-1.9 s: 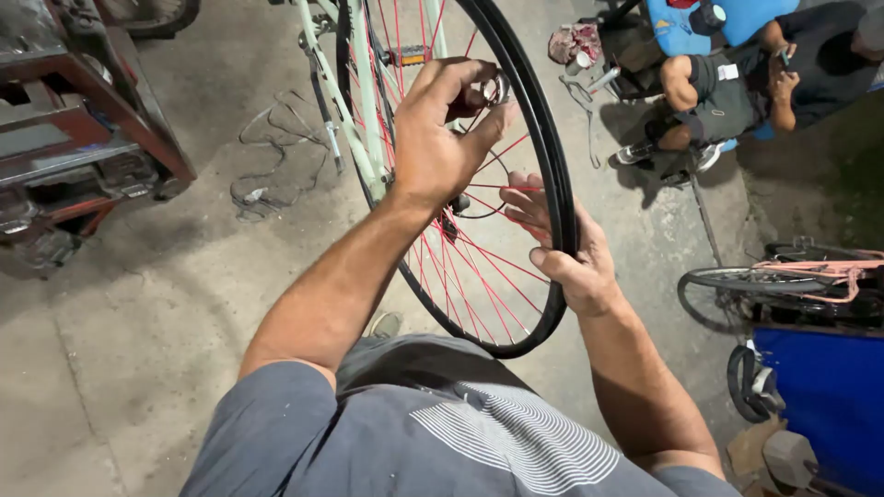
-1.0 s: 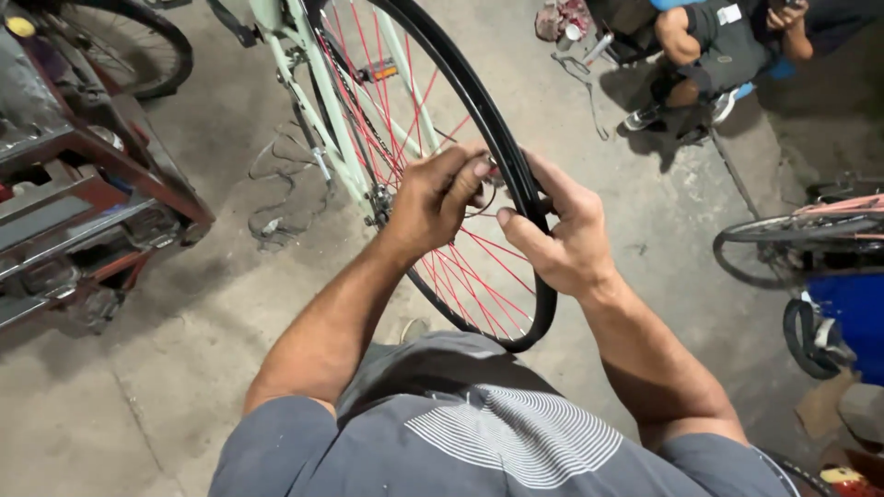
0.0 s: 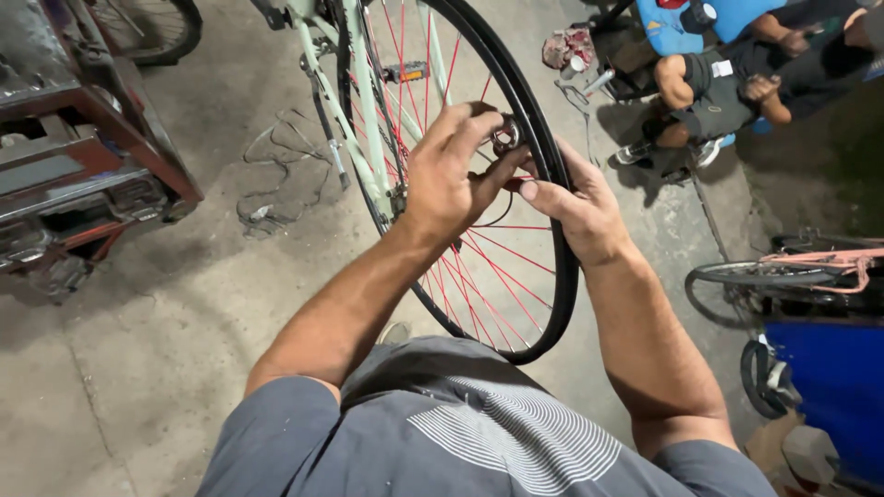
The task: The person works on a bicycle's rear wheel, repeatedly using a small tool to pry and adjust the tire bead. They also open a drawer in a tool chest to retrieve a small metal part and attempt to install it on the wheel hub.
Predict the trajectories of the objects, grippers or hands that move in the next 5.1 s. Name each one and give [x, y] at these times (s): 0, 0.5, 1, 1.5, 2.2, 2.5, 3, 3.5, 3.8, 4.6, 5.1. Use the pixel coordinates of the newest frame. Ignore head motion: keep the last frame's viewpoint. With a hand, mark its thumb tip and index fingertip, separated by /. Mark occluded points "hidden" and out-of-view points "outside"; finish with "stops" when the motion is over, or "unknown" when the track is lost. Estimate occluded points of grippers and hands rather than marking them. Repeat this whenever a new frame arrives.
round metal spoke wrench: [504, 137] [510, 157] [516, 179] [508, 165] [503, 179] [518, 194] [523, 213] [528, 239] [500, 173] [523, 189] [510, 218]
black bicycle wheel with red spokes: [456, 186] [462, 190] [459, 190] [463, 184] [504, 185] [507, 192] [492, 193] [465, 194] [460, 192] [494, 188] [520, 200]
left hand: [524, 149]/[504, 120] [509, 169]/[513, 140] [506, 169]/[525, 161] [525, 185]/[505, 154] [508, 197]/[510, 171] [541, 177]/[535, 185] [534, 205]/[522, 210] [531, 256]/[528, 236] [518, 196]/[499, 161] [541, 201]/[518, 182] [516, 227]/[513, 202]
right hand: [512, 193]/[508, 145] [523, 223]/[536, 128] [534, 238]/[551, 166] [521, 207]/[518, 164] [525, 231]/[539, 152] [521, 248]/[541, 191] [521, 253]/[545, 194] [525, 265]/[545, 200] [517, 219]/[514, 168] [530, 236]/[541, 163] [527, 273]/[545, 186]

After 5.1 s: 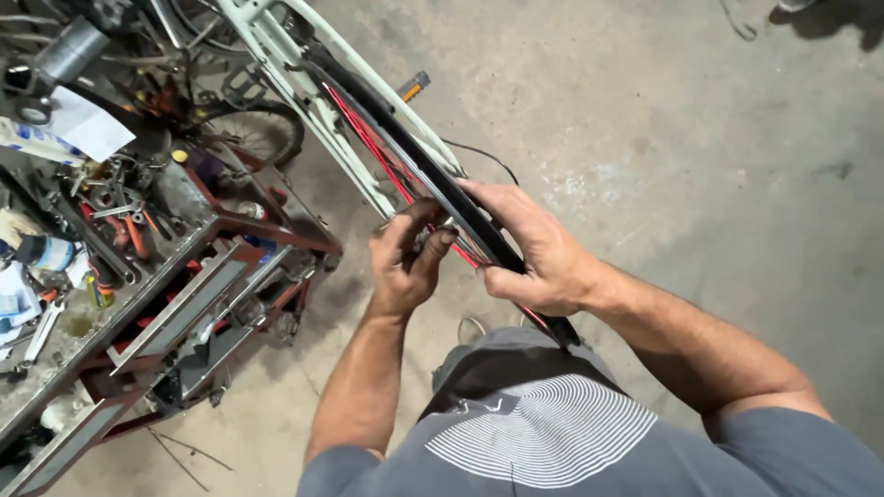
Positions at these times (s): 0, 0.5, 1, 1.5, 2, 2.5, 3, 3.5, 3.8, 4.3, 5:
round metal spoke wrench: [446, 224] [456, 219] [428, 202] [432, 195] [442, 204] [447, 207] [449, 222] [484, 264] [515, 304] [481, 287] [445, 200]
black bicycle wheel with red spokes: [439, 207] [428, 210] [387, 220] [396, 215] [416, 197] [421, 204] [425, 205] [409, 216] [412, 210] [409, 221] [406, 215]
left hand: [457, 230]/[443, 207] [457, 218]/[465, 210] [451, 218]/[419, 195] [455, 207]/[420, 190] [452, 205]/[442, 187] [454, 202]/[459, 195] [452, 206]/[465, 165] [498, 277]/[487, 257] [534, 312]/[522, 296] [494, 304]/[482, 295] [447, 200]/[435, 188]
right hand: [479, 274]/[460, 183] [491, 279]/[493, 204] [435, 252]/[420, 197] [450, 247]/[436, 195] [461, 252]/[455, 167] [473, 263]/[466, 192] [457, 225]/[437, 188] [497, 263]/[490, 226] [460, 269]/[443, 215] [448, 280]/[436, 219] [474, 248]/[484, 207]

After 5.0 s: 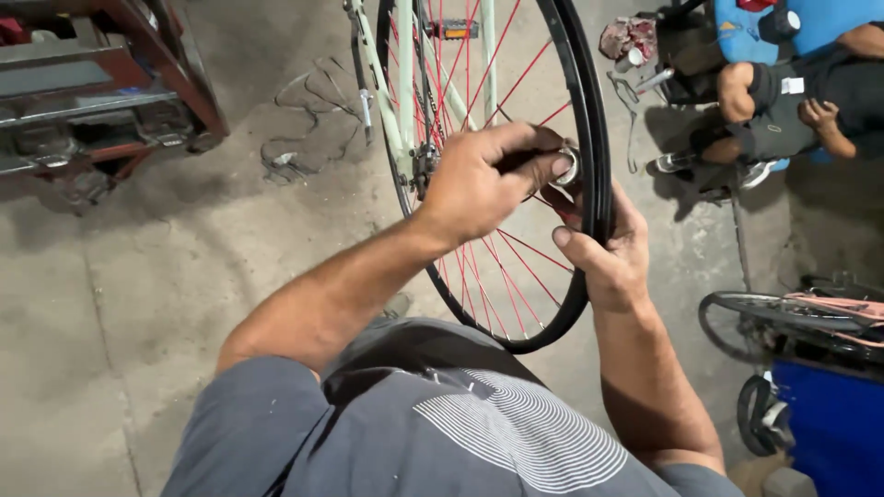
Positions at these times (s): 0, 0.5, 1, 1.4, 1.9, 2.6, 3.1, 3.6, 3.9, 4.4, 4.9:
round metal spoke wrench: [564, 166] [554, 166] [552, 198] [525, 231] [527, 211] [457, 205] hidden hidden hidden hidden hidden
black bicycle wheel with red spokes: [483, 155] [505, 155] [539, 163] [558, 164] [536, 178] [444, 164] [464, 159] [469, 147] [506, 168] [456, 153] [451, 180]
left hand: [567, 167]/[560, 148] [559, 185]/[543, 170] [571, 192]/[573, 203] [539, 255]/[533, 235] [535, 229]/[517, 216] [473, 228]/[449, 214] [334, 11]/[348, 35] [371, 37]/[385, 61] [369, 15]/[391, 43] [355, 68]/[354, 72] [426, 20]/[379, 47]
right hand: [544, 224]/[568, 191] [544, 225]/[584, 133] [548, 264]/[581, 211] [556, 302]/[579, 244] [535, 318]/[556, 264] [491, 286]/[484, 259] [540, 233]/[561, 181] [537, 249]/[546, 226] [545, 254]/[553, 215] [481, 253]/[487, 230] [512, 253]/[489, 238]

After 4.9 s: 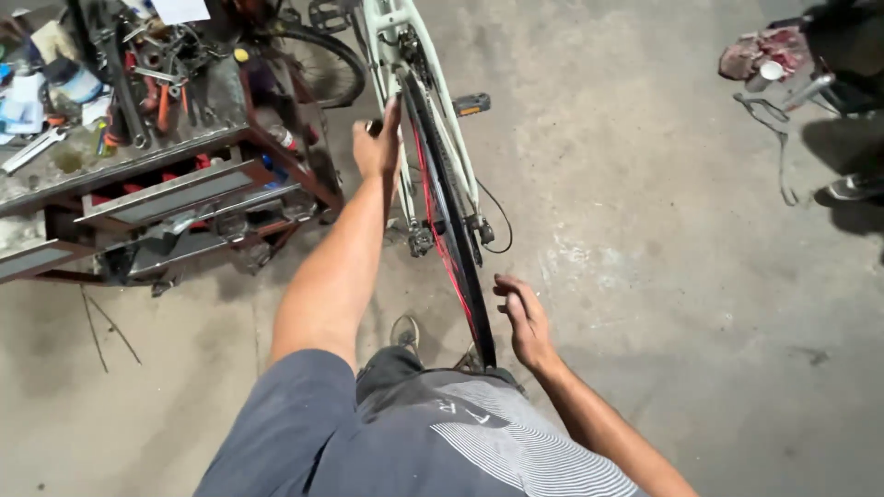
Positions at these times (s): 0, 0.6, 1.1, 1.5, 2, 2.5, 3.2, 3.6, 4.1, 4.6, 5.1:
left hand: [402, 100]/[383, 127] [392, 82]/[378, 112] [389, 73]/[356, 112] [389, 75]/[356, 115] [388, 75]/[352, 114] [388, 76]/[352, 114] [394, 84]/[381, 114] [394, 85]/[382, 115] [395, 84]/[382, 114] [395, 85]/[381, 114] [388, 88]/[391, 101]
right hand: [513, 295]/[496, 281] [524, 272]/[505, 264] [497, 318]/[487, 311] [492, 347]/[481, 307] [468, 330]/[468, 284] [475, 328]/[470, 281] [469, 313]/[467, 258] [464, 312]/[463, 259] [486, 273]/[460, 288] [473, 329]/[470, 341] [522, 245]/[535, 234]

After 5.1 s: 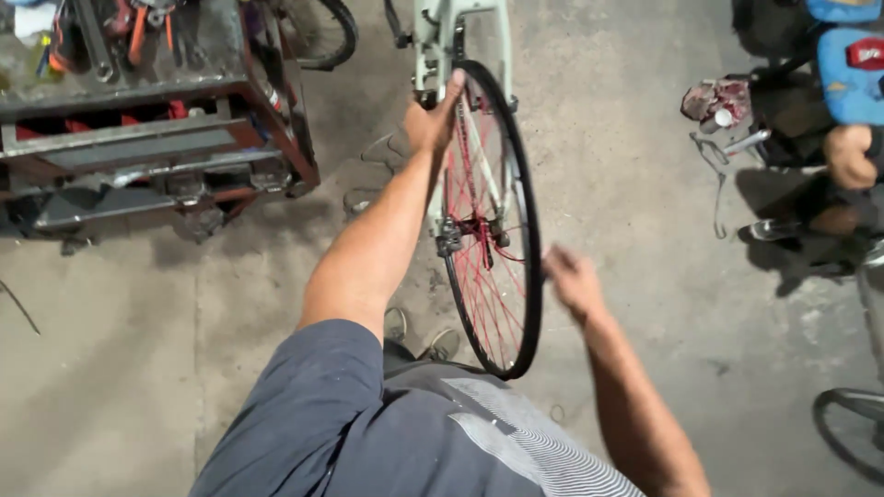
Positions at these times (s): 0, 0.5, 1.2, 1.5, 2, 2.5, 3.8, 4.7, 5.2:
round metal spoke wrench: hidden [426, 143] [453, 153] [458, 153] [496, 156] [495, 160] [467, 185] [489, 148] [492, 157]
black bicycle wheel with red spokes: [483, 224] [447, 203] [435, 188] [443, 190] [445, 191] [457, 192] [440, 187] stops
left hand: [457, 77]/[439, 87] [438, 152]/[433, 147] [468, 165]/[448, 142] [472, 164]/[454, 142] [502, 171]/[491, 156] [498, 166]/[493, 152] [471, 200]/[469, 191] [495, 156]/[494, 146] [498, 134]/[506, 157]
right hand: [545, 257]/[552, 246] [476, 147]/[489, 123] [484, 182]/[498, 151] [493, 187]/[507, 156] [504, 195]/[516, 155] [518, 204]/[527, 166] [498, 182]/[527, 139] [504, 186]/[518, 134] [498, 193]/[524, 154]

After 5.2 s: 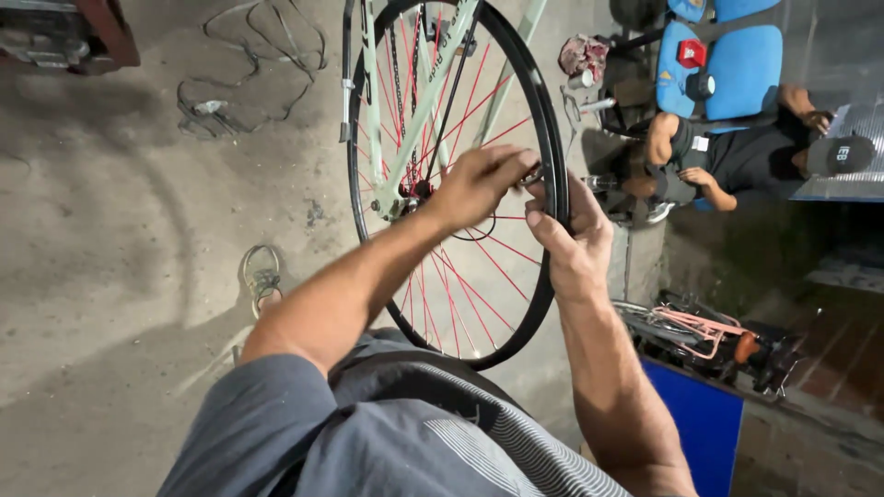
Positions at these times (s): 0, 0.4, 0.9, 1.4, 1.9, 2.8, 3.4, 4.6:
round metal spoke wrench: [530, 173] [530, 177] [539, 172] [511, 186] [514, 119] [498, 118] [530, 202] [475, 174]
black bicycle wheel with red spokes: [453, 186] [457, 191] [459, 197] [459, 195] [467, 195] [481, 206] [462, 195] [437, 200]
left hand: [548, 150]/[545, 175] [539, 158]/[544, 167] [535, 153]/[532, 181] [511, 196]/[509, 184] [530, 140]/[511, 101] [509, 137]/[499, 123] [538, 219]/[531, 196] [487, 184]/[468, 178]
right hand: [527, 215]/[554, 170] [532, 221]/[565, 180] [531, 216]/[567, 159] [528, 233]/[552, 173] [529, 264]/[533, 205] [528, 263]/[531, 208] [525, 243]/[532, 215] [480, 282]/[469, 271]

